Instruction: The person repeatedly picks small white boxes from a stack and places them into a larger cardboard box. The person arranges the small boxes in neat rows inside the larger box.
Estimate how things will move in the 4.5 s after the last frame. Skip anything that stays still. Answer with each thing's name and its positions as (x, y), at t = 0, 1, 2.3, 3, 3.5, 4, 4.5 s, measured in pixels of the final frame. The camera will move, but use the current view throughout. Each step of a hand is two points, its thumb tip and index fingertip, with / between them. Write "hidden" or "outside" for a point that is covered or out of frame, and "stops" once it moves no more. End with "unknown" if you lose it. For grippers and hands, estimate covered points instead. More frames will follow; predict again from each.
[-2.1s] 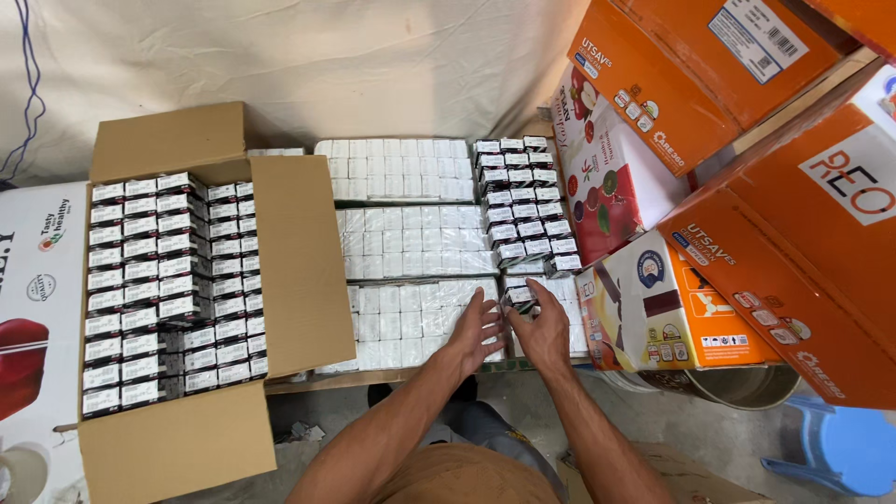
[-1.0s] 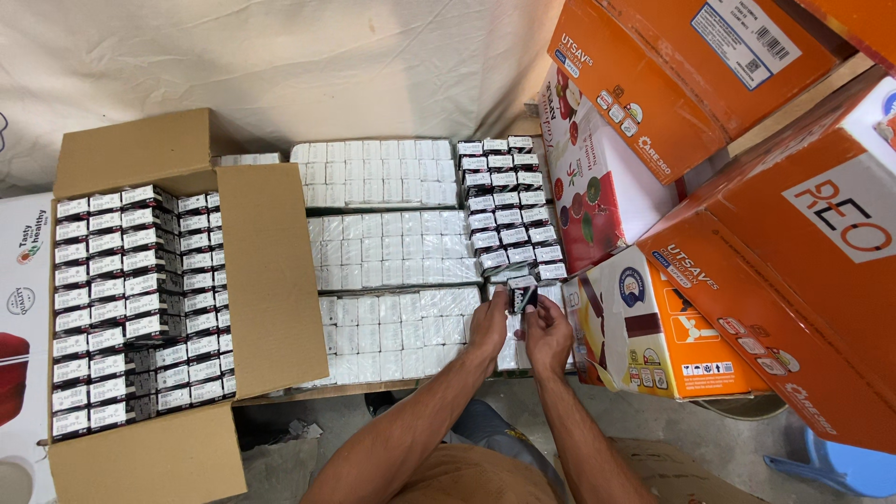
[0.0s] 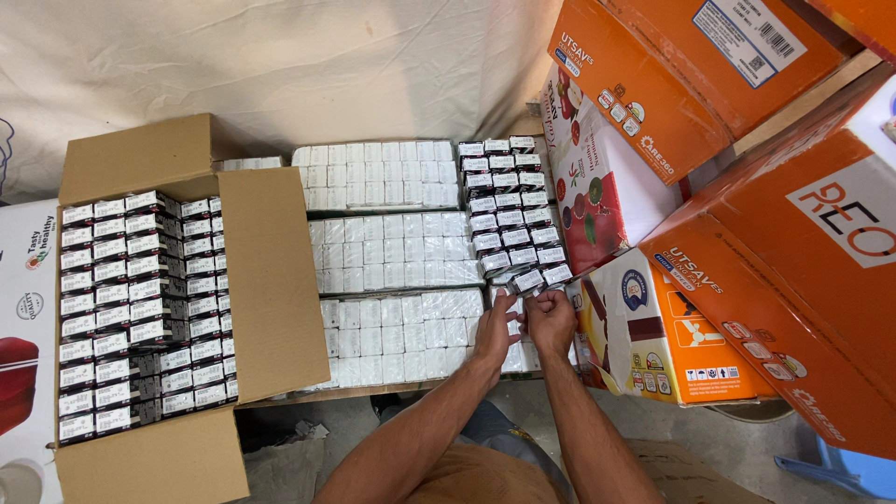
small black and white box: (147, 330) (147, 330) (147, 330) (141, 336) (254, 283) (468, 296) (500, 281)
left hand: (503, 290)/(515, 299) (498, 294)/(504, 288) (116, 362)/(157, 347) (124, 353)/(151, 352) (228, 297)/(244, 291) (458, 302)/(453, 302) (497, 289)/(490, 291)
right hand: (532, 302)/(536, 302) (523, 300)/(526, 304) (157, 342)/(157, 325) (137, 354)/(140, 327) (262, 310)/(269, 279) (475, 313)/(482, 292) (503, 301)/(516, 286)

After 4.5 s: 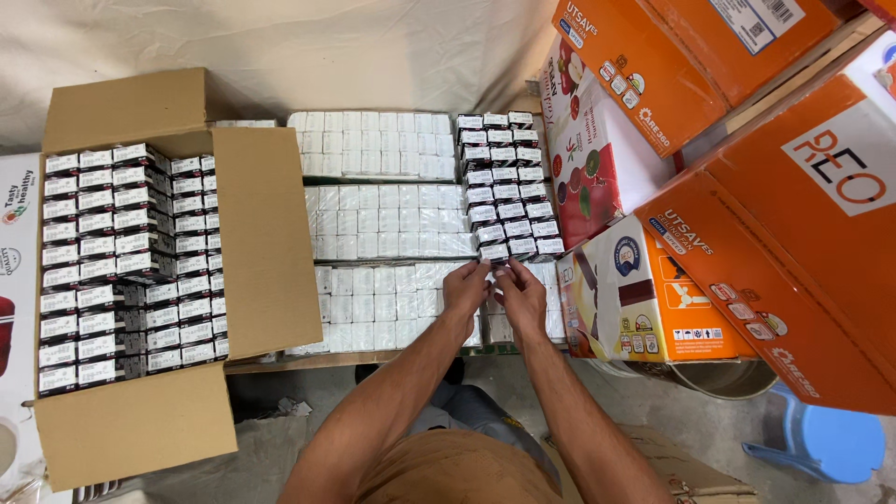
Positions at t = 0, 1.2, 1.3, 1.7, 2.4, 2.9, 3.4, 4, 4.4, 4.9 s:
small black and white box: (134, 262) (134, 262) (134, 262) (134, 262) (116, 267) (129, 257) (370, 233) (516, 281) (532, 283) (544, 273)
left hand: (490, 260)/(482, 264) (379, 272)/(384, 264) (321, 269)/(330, 262) (144, 309)/(151, 304) (116, 291)/(157, 283) (127, 288)/(136, 284) (254, 253)/(258, 234) (439, 299)/(447, 289) (490, 299)/(495, 289) (490, 283)/(488, 281)
right hand: (495, 272)/(509, 259) (415, 269)/(410, 259) (383, 265)/(378, 252) (207, 250)/(207, 255) (119, 282)/(124, 256) (120, 267)/(126, 236) (376, 250)/(382, 221) (507, 301)/(530, 286) (522, 285)/(542, 293) (543, 278)/(543, 287)

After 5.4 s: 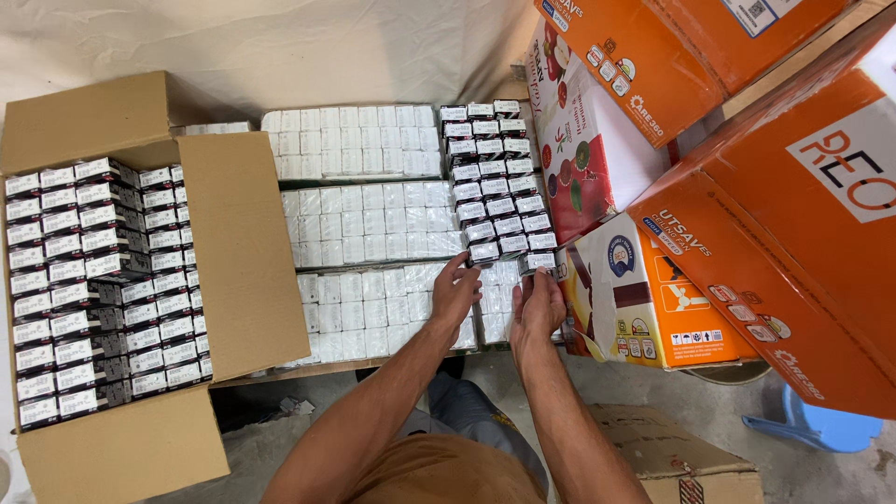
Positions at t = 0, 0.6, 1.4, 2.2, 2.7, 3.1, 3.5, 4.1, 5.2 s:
left hand: (478, 269)/(465, 255) (453, 172)/(438, 165) (447, 103)/(445, 110) (444, 154)/(452, 149) (457, 148)/(459, 141) (440, 174)/(443, 161) (460, 198)/(458, 181) (459, 221)/(463, 200) (140, 280)/(150, 271)
right hand: (542, 266)/(544, 273) (495, 218)/(505, 191) (470, 124)/(470, 102) (464, 162)/(467, 139) (470, 162)/(470, 136) (482, 179)/(478, 151) (478, 210)/(487, 182) (476, 234)/(484, 203) (268, 233)/(260, 219)

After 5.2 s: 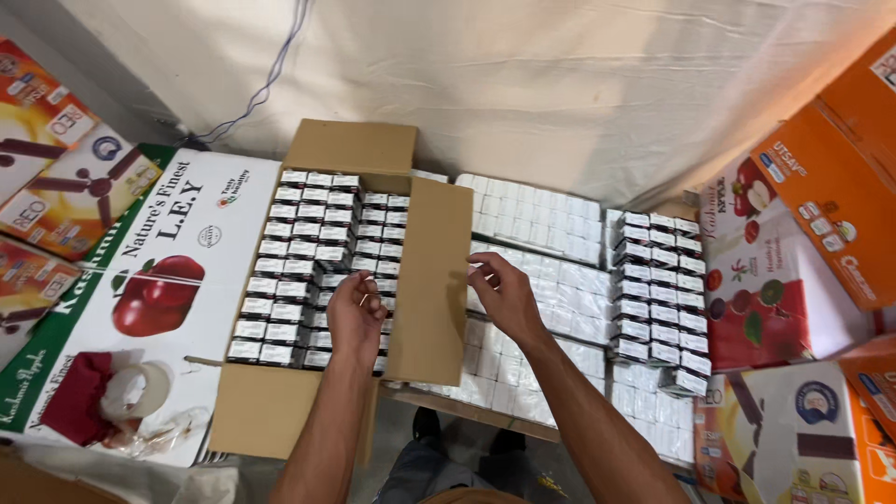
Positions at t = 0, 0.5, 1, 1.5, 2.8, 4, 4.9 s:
small black and white box: (329, 253) (329, 253) (332, 262) (417, 272) (660, 371) stops
left hand: (358, 277)/(366, 273) (297, 276)/(322, 277) (314, 275)/(333, 274) (404, 284)/(404, 274) (625, 385)/(601, 359) (510, 318)/(514, 297) (273, 256)/(313, 251)
right hand: (473, 273)/(469, 260) (348, 262)/(343, 244) (329, 269)/(337, 248) (421, 267)/(421, 258) (653, 390)/(639, 391) (538, 325)/(533, 323) (341, 245)/(335, 226)

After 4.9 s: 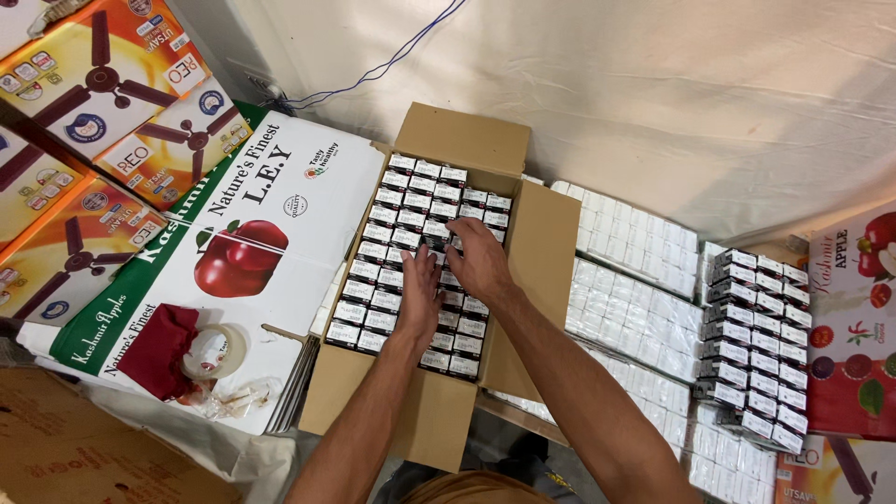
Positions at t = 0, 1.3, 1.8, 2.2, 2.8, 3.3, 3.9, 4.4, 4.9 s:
small black and white box: (437, 230) (655, 353) (718, 428) (724, 415) stops
small black and white box: (442, 209) (442, 209) (442, 209) (442, 209) (442, 209) (442, 209) (442, 209) (442, 209) (436, 227)
left hand: (399, 248)/(422, 244) (653, 348)/(645, 349) (704, 411)/(685, 409) (732, 410)/(704, 411) (721, 402)/(697, 404) (665, 378)/(668, 359) (500, 291)/(498, 275) (428, 229)/(434, 227) (429, 224)/(439, 229)
right hand: (452, 243)/(447, 222) (650, 376)/(679, 345) (711, 436)/(736, 419) (713, 438)/(732, 435) (703, 437)/(699, 430) (662, 387)/(656, 383) (533, 293)/(531, 285) (453, 233)/(452, 206) (443, 244)/(447, 221)

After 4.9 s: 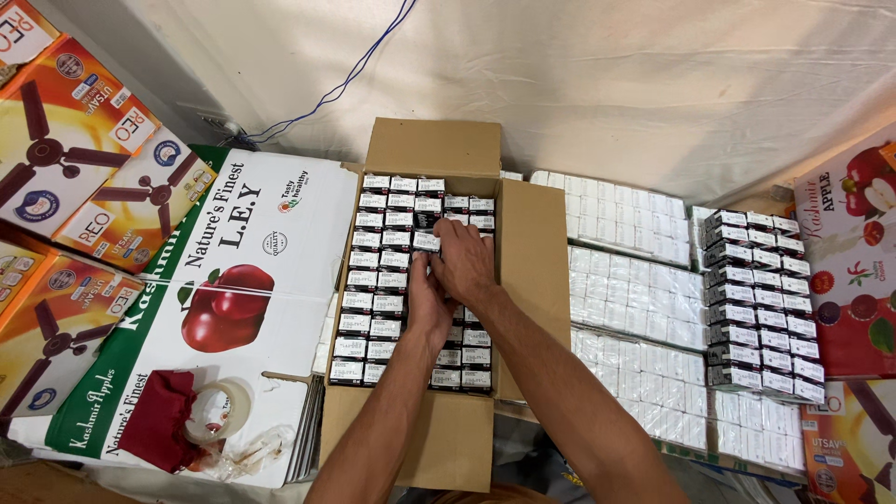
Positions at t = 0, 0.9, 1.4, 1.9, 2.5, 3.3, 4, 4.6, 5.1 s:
small black and white box: (426, 242) (576, 271) (698, 340) (776, 433) (807, 417) stops
small black and white box: (427, 204) (427, 204) (427, 204) (427, 204) (427, 204) (427, 204) (427, 204) (426, 212) (435, 238)
left hand: (418, 244)/(429, 244) (579, 277)/(562, 259) (702, 336)/(666, 319) (750, 421)/(736, 417) (824, 427)/(793, 418) (740, 400)/(746, 388) (471, 301)/(446, 276) (425, 234)/(426, 230) (413, 254)/(425, 250)
right hand: (436, 259)/(436, 235) (582, 303)/(602, 278) (693, 360)/(720, 326) (761, 431)/(798, 430) (785, 446)/(808, 435) (732, 399)/(733, 387) (519, 289)/(516, 267) (436, 233)/(432, 198) (431, 254)/(442, 226)

